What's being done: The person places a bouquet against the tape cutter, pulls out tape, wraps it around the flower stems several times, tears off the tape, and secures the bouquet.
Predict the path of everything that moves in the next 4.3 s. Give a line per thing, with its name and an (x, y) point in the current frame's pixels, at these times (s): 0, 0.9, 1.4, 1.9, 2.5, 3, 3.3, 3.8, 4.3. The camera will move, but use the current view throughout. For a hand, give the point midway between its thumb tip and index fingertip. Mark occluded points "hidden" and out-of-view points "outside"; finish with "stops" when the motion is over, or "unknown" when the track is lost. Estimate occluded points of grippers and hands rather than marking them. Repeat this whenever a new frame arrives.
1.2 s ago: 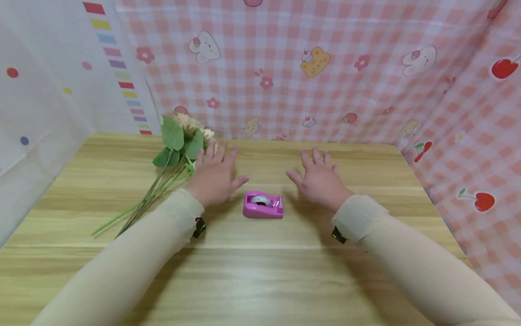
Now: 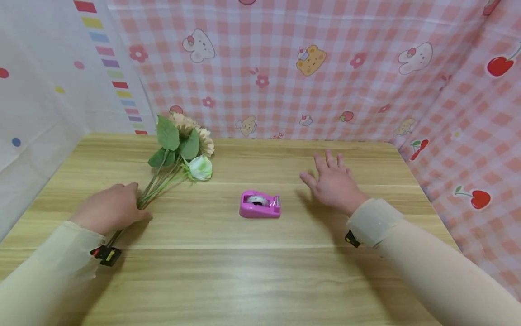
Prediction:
artificial flower bouquet: (172, 160) (171, 159) hidden hidden (175, 156) (178, 151) (184, 137) (243, 144) (292, 163)
left hand: (149, 206) (137, 216) unknown

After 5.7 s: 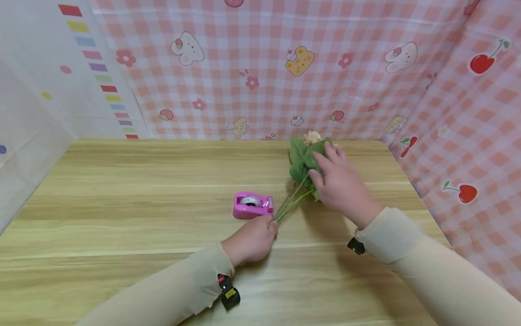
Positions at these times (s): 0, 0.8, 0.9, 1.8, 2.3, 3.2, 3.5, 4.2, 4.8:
right hand: (308, 163) (265, 201) stops

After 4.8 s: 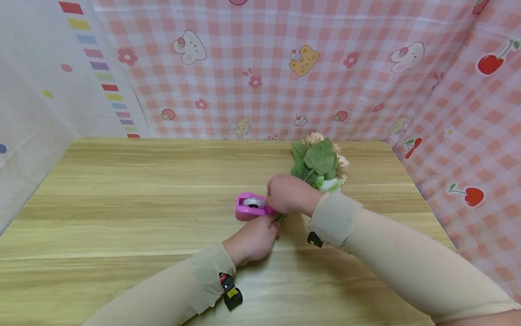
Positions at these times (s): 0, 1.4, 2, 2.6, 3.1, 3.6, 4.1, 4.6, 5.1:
artificial flower bouquet: (314, 170) (314, 171) (315, 171) (314, 170) (314, 170) (313, 169) (308, 167) (302, 166) (299, 164)
right hand: (268, 202) (274, 201) (274, 201) (272, 201) (275, 201) (277, 202) (280, 205) stops

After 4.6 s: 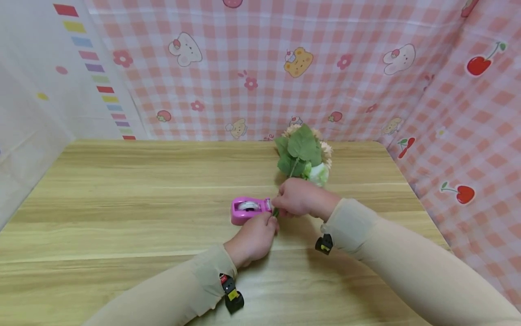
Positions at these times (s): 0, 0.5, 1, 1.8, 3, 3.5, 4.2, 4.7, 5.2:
artificial flower bouquet: (298, 166) (295, 164) (291, 163) (289, 162) (286, 158) (285, 157) (282, 155) stops

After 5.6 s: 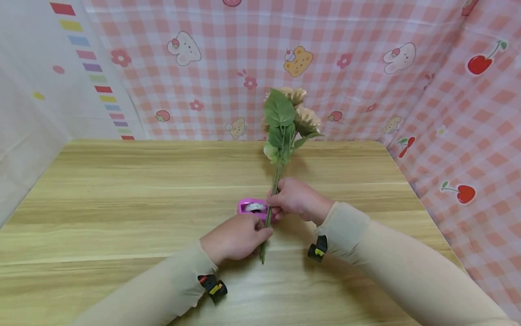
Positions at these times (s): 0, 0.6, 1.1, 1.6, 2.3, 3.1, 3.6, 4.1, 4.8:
left hand: (265, 231) (259, 209) stops

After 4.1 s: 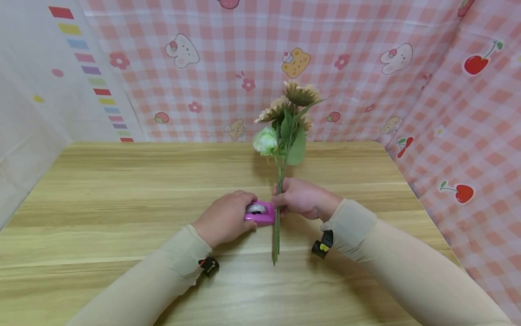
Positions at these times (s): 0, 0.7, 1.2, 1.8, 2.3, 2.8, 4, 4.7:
artificial flower bouquet: (282, 151) (285, 152) (287, 151) (291, 154) (291, 154) (296, 152) (299, 158) (299, 160)

